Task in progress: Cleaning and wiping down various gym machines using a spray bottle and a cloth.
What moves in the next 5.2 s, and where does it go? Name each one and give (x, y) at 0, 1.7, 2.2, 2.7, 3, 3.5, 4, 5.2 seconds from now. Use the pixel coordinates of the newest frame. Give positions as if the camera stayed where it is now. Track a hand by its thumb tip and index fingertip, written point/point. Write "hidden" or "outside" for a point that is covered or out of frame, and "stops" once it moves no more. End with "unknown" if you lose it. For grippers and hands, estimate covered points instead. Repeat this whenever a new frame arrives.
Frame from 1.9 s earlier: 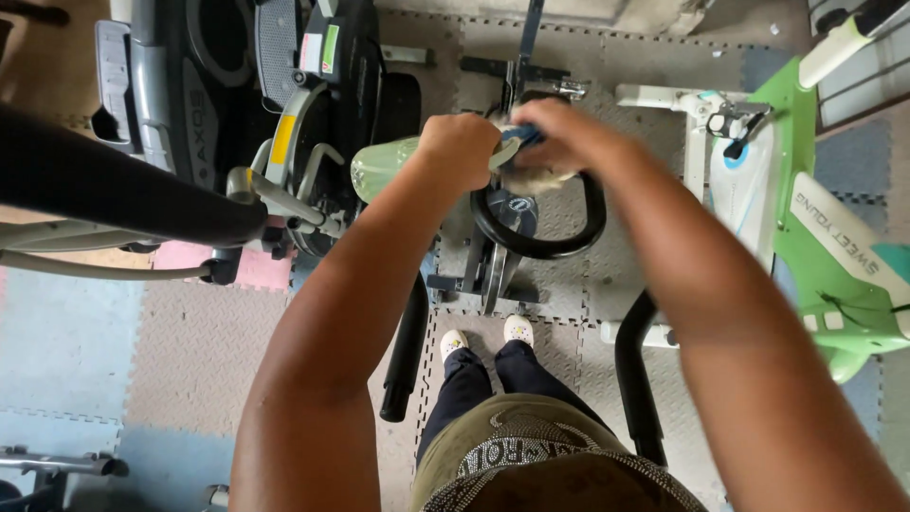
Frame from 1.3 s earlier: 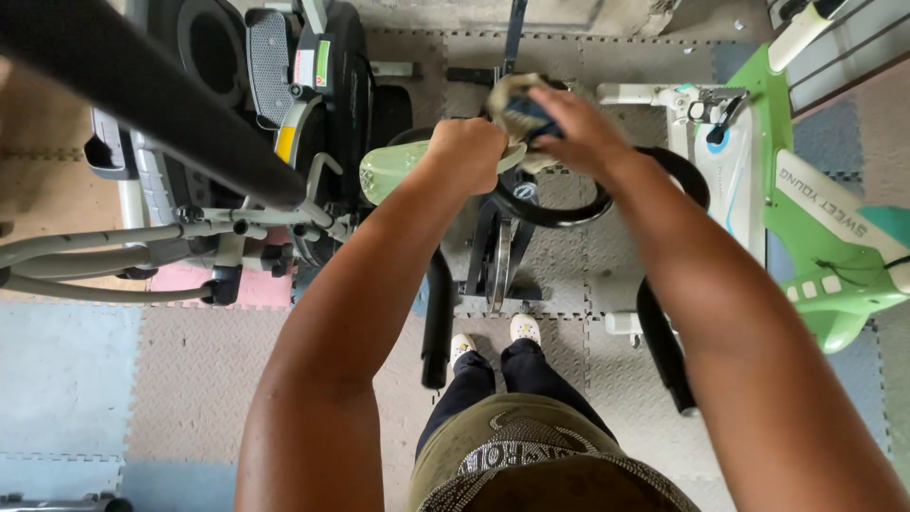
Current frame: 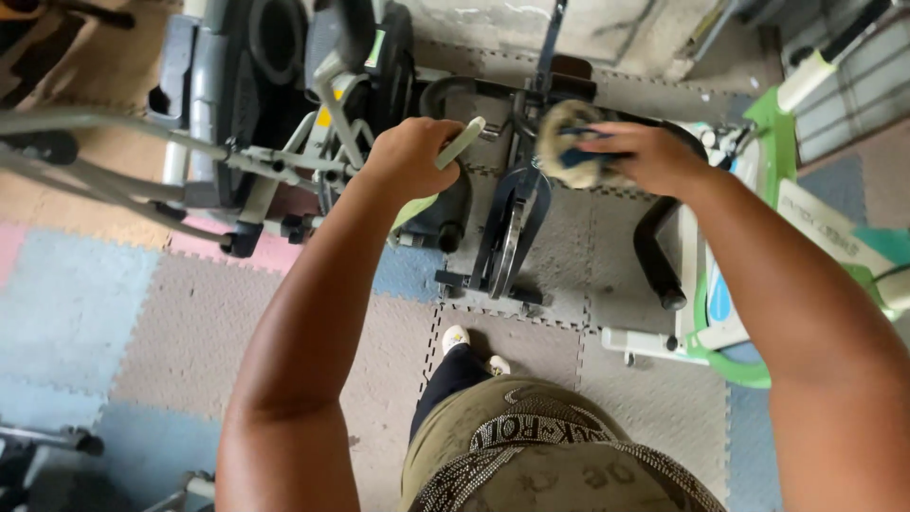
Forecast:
translucent green spray bottle: (424, 193) (244, 119) (269, 137) (242, 139) (236, 148) (228, 139) (220, 134) (234, 147)
beige and blue cloth: (574, 144) outside (371, 58) outside (308, 17) (313, 55) (338, 67) (392, 78)
left hand: (452, 165)/(464, 131) (266, 35)/(275, 7) (302, 71)/(318, 48) (263, 74)/(276, 62) (261, 96)/(277, 79) (261, 98)/(277, 80) (253, 94)/(272, 79) (264, 101)/(276, 85)
right hand: (605, 169)/(579, 142) outside (351, 100)/(338, 55) (305, 58)/outside (322, 62)/(311, 49) (324, 88)/(333, 92) (334, 82)/(348, 78) (369, 104)/(404, 97)

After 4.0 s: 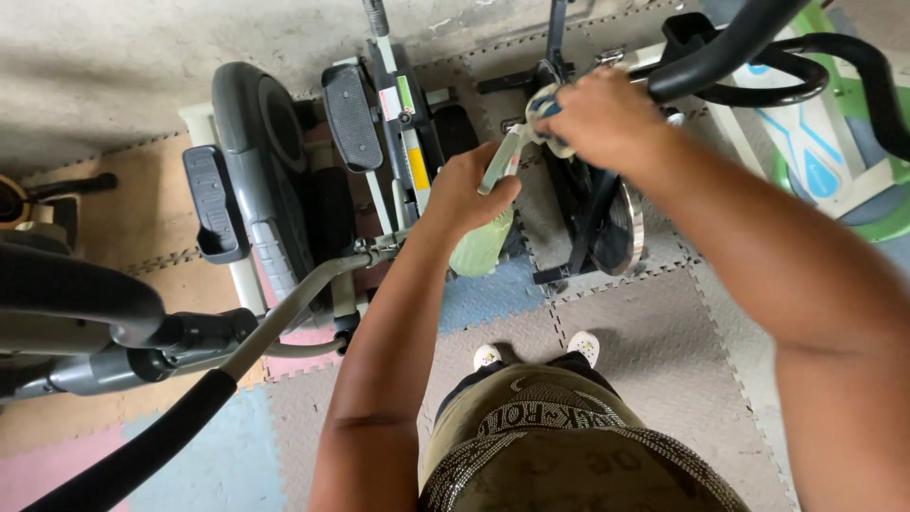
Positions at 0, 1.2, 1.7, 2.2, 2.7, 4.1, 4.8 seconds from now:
translucent green spray bottle: (481, 235) (501, 241) (493, 265) (467, 256) (484, 274) (454, 398) (353, 465)
beige and blue cloth: (549, 117) (579, 105) (512, 169) (516, 151) (549, 118) (413, 189) (273, 336)
left hand: (513, 179)/(512, 157) (521, 182)/(510, 161) (506, 216)/(496, 200) (475, 204)/(466, 183) (494, 232)/(490, 210) (428, 345)/(410, 331) (323, 413)/(307, 398)
right hand: (558, 132)/(555, 124) (567, 141)/(591, 119) (502, 197)/(520, 171) (539, 180)/(516, 154) (531, 161)/(530, 155) (433, 184)/(408, 171) (306, 329)/(263, 318)

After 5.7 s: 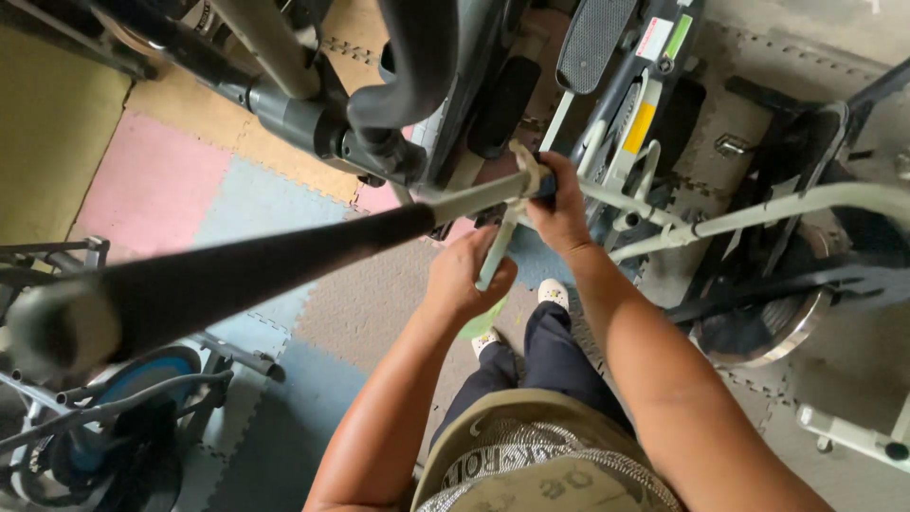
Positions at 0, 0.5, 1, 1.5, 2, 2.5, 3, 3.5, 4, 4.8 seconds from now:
translucent green spray bottle: (485, 309) (534, 279) (537, 277) (466, 337) (375, 369) (298, 438) (370, 424) (380, 391) (264, 348) (220, 325)
beige and blue cloth: (532, 176) (573, 184) (529, 182) (445, 186) (512, 165) (244, 217) (462, 186) (479, 188) (436, 234) (374, 185)
left hand: (504, 264)/(500, 247) (549, 234)/(541, 213) (548, 234)/(539, 221) (497, 283)/(472, 268) (411, 322)/(400, 299) (313, 375)/(290, 343) (394, 354)/(371, 340) (412, 334)/(398, 321) (317, 330)/(320, 308) (253, 291)/(254, 268)
right hand: (527, 191)/(536, 157) (562, 185)/(569, 159) (540, 192)/(525, 166) (493, 207)/(446, 172) (511, 183)/(514, 144) (279, 265)/(279, 165) (472, 205)/(474, 164) (481, 204)/(486, 164) (443, 234)/(418, 206) (378, 207)/(348, 190)

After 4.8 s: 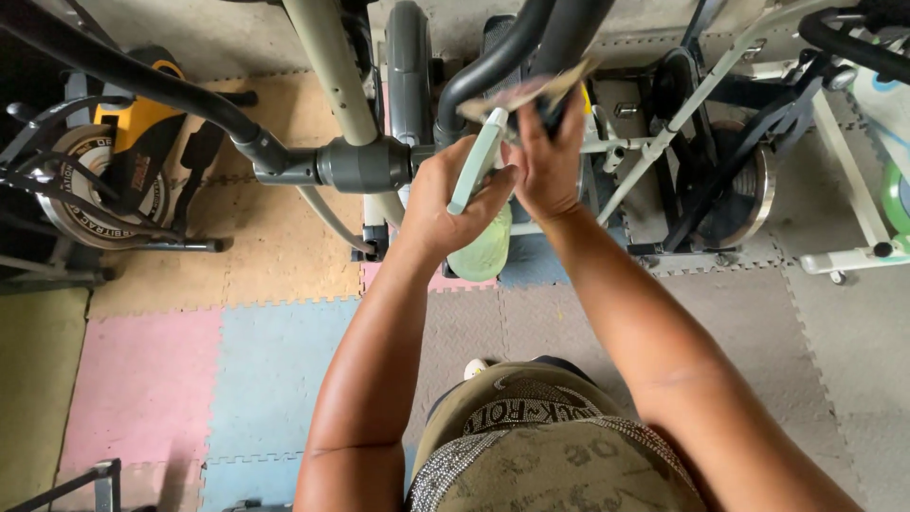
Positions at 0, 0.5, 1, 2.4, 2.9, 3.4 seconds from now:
translucent green spray bottle: (479, 239) (488, 222) (527, 211) outside outside outside
beige and blue cloth: (529, 100) (568, 98) (580, 92) hidden outside outside
left hand: (513, 175)/(500, 164) (506, 156)/(500, 140) (551, 146)/(537, 129) outside outside outside
right hand: (520, 134)/(524, 98) (525, 124)/(609, 57) (543, 110)/(604, 35) outside outside outside

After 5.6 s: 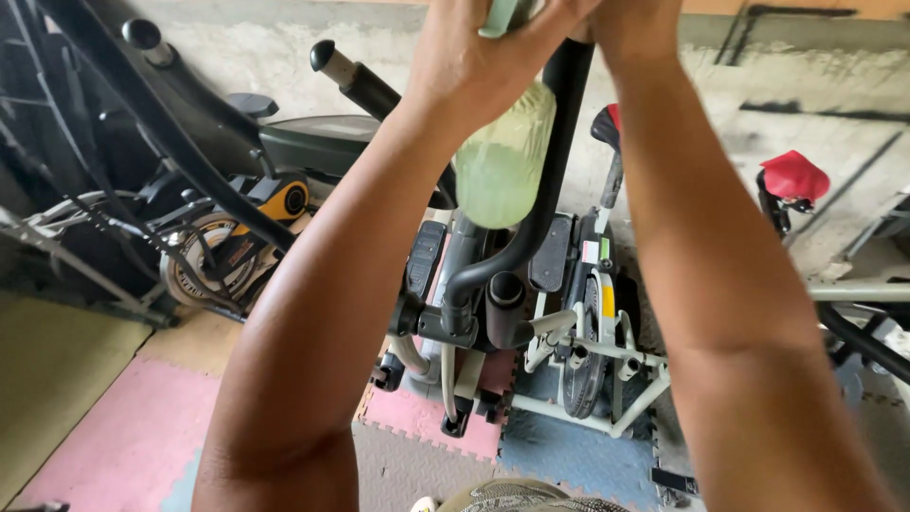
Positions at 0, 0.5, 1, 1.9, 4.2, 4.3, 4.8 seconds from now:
translucent green spray bottle: hidden (467, 193) (442, 193) (495, 200) (435, 292) (432, 297) (441, 296)
beige and blue cloth: hidden (554, 96) (575, 70) (603, 37) (523, 141) (501, 159) (513, 150)
right hand: outside (532, 121)/(532, 82) unknown

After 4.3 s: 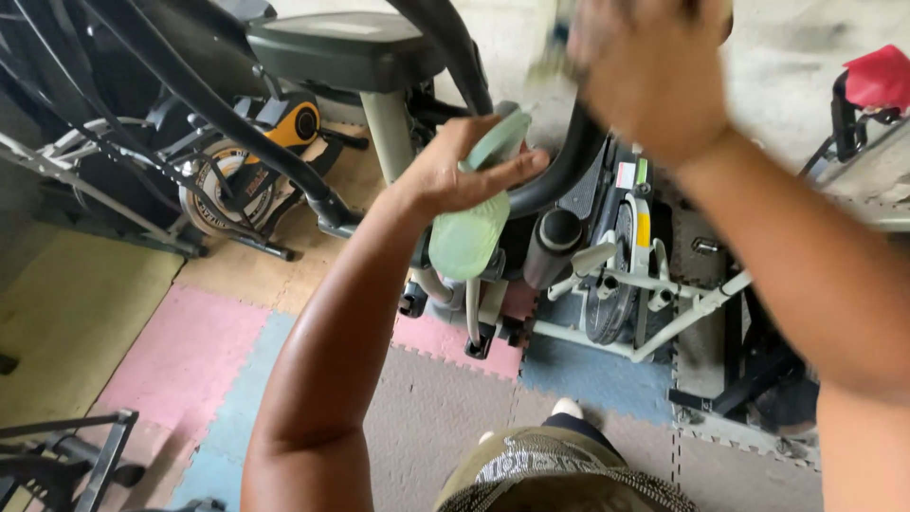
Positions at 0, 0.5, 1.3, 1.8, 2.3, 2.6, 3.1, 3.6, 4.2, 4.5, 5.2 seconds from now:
translucent green spray bottle: (469, 225) (479, 223) (482, 249) (422, 223) (432, 214) (413, 221) (395, 237) (401, 250) (417, 231) (405, 226) (393, 222)
beige and blue cloth: (560, 40) (572, 30) (623, 170) (589, 162) (588, 147) (588, 139) (546, 182) (569, 177) (604, 169) (540, 234) (583, 163)
left hand: (544, 163)/(517, 152) (553, 154)/(526, 139) (555, 195)/(523, 192) (490, 198)/(484, 186) (488, 168)/(486, 167) (465, 189)/(470, 180) (447, 209)/(450, 204) (447, 213)/(451, 206) (470, 201)/(476, 196) (460, 197)/(468, 197) (442, 202)/(452, 204)
right hand: (579, 59)/(591, 38) (577, 116)/(569, 111) (627, 194)/(637, 157) (611, 186)/(588, 172) (609, 73)/(620, 81) (549, 170)/(552, 136) (525, 213)/(522, 186) (462, 263)/(448, 227) (586, 164)/(648, 166) (511, 236)/(547, 232) (539, 185)/(565, 159)

